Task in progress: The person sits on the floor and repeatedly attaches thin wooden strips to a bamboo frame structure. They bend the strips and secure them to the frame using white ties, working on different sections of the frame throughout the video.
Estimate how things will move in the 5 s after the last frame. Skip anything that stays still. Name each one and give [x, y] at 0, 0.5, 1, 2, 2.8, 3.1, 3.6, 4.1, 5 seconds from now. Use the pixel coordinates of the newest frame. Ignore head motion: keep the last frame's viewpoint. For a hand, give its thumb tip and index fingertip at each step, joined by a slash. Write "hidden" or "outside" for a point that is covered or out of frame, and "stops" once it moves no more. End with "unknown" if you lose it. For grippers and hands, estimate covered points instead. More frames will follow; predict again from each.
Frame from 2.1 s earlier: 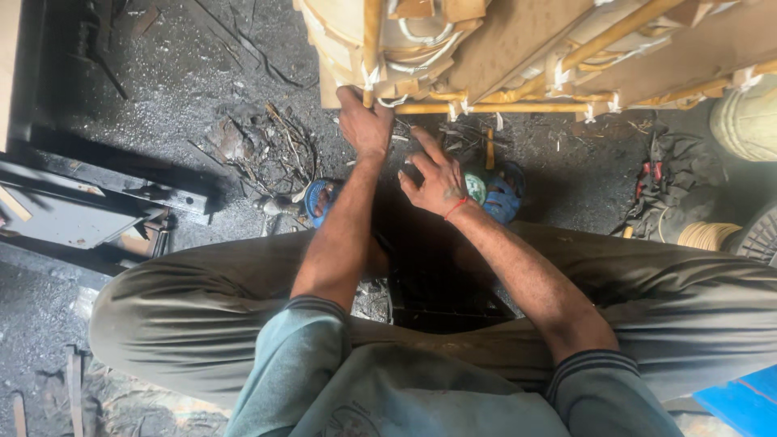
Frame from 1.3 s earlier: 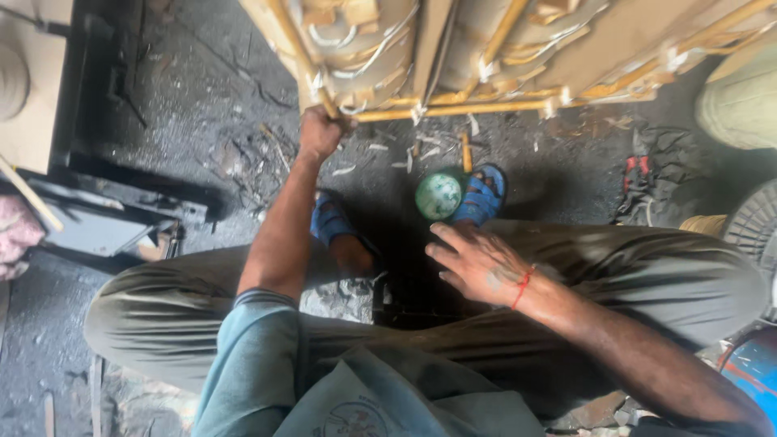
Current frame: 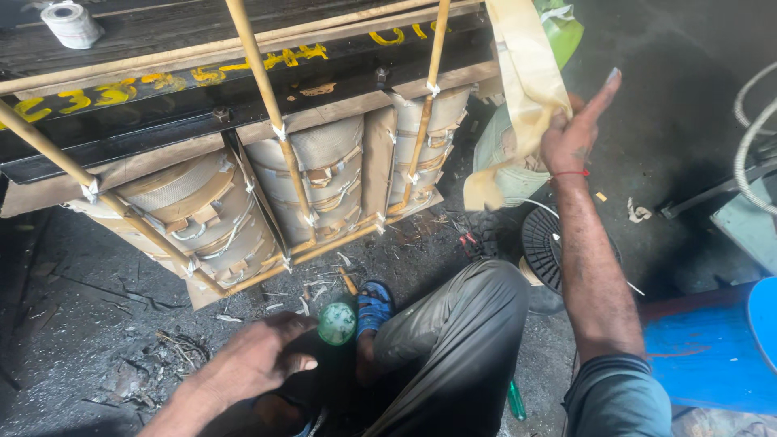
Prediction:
long tan paper strip: [532, 85] [421, 293] outside outside outside outside stops
short folded tan paper strip: hidden hidden hidden hidden hidden [380, 354] [405, 342] [408, 354] [405, 345]
left hand: [310, 366]/[317, 322] outside/[258, 354] outside outside [296, 379]/[291, 346] [336, 372]/[302, 316] [356, 348]/[369, 343] [350, 363]/[354, 357] [367, 351]/[347, 334]
right hand: [561, 117]/[623, 74] [350, 430]/[301, 422] [358, 418]/[309, 363] [327, 348]/[311, 302] [388, 346]/[376, 314] [434, 345]/[437, 304] [462, 341]/[484, 296] [474, 349]/[474, 328] [462, 334]/[480, 294]

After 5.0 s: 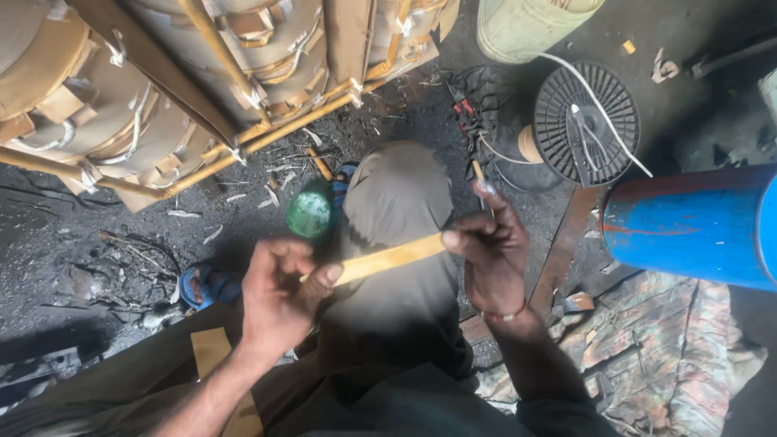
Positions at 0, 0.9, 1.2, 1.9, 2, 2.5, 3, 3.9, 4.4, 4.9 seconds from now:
short folded tan paper strip: [386, 259] [423, 245] [512, 178] [267, 291] [262, 245] [232, 265] [193, 290] [207, 262] [176, 226] [168, 230]
left hand: [339, 270]/[311, 253] [375, 250]/[355, 222] [403, 242]/[370, 209] [270, 278]/[269, 266] [221, 275]/[225, 250] [233, 264]/[247, 247] [186, 278]/[202, 245] [185, 235]/[189, 219] [150, 202]/[150, 185] [157, 194]/[153, 185]
right hand: [453, 239]/[478, 191] [477, 219]/[506, 174] [553, 174]/[564, 150] [292, 240]/[257, 162] [282, 219]/[249, 138] [235, 218]/[198, 163] [203, 239]/[150, 245] [149, 214]/[127, 190] [166, 201]/[135, 173] [133, 188]/[103, 171]

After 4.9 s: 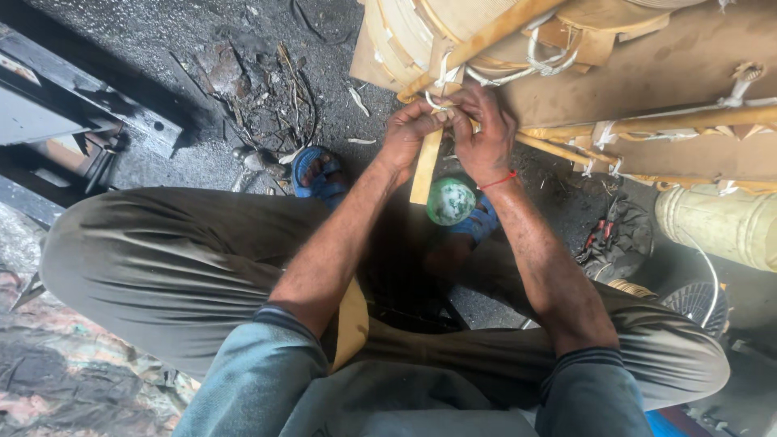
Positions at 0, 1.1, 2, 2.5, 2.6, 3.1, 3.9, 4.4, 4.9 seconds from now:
short folded tan paper strip: [429, 155] [423, 130] [426, 150] [446, 90] [451, 97] [426, 108] [452, 106] [460, 140] [449, 97]
left hand: [444, 116]/[448, 106] [437, 109]/[443, 109] [436, 109]/[437, 123] [437, 103]/[439, 98] [434, 99]/[436, 96] [433, 108]/[434, 90] [439, 124]/[434, 115] [456, 143]/[448, 155] [434, 110]/[441, 102]
right hand: [458, 107]/[467, 79] [446, 105]/[468, 68] [431, 118]/[446, 75] [452, 94]/[469, 76] [459, 113]/[478, 89] [427, 149]/[437, 145] [440, 158]/[447, 132] [453, 110]/[472, 93] [483, 88]/[482, 83]

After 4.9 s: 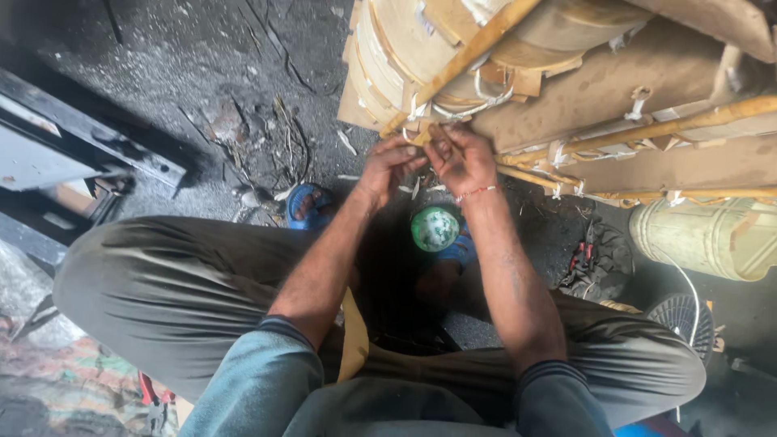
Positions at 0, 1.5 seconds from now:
left hand: [409, 146]/[415, 139] [425, 142]/[421, 161]
right hand: [450, 126]/[449, 122] [428, 152]/[434, 117]

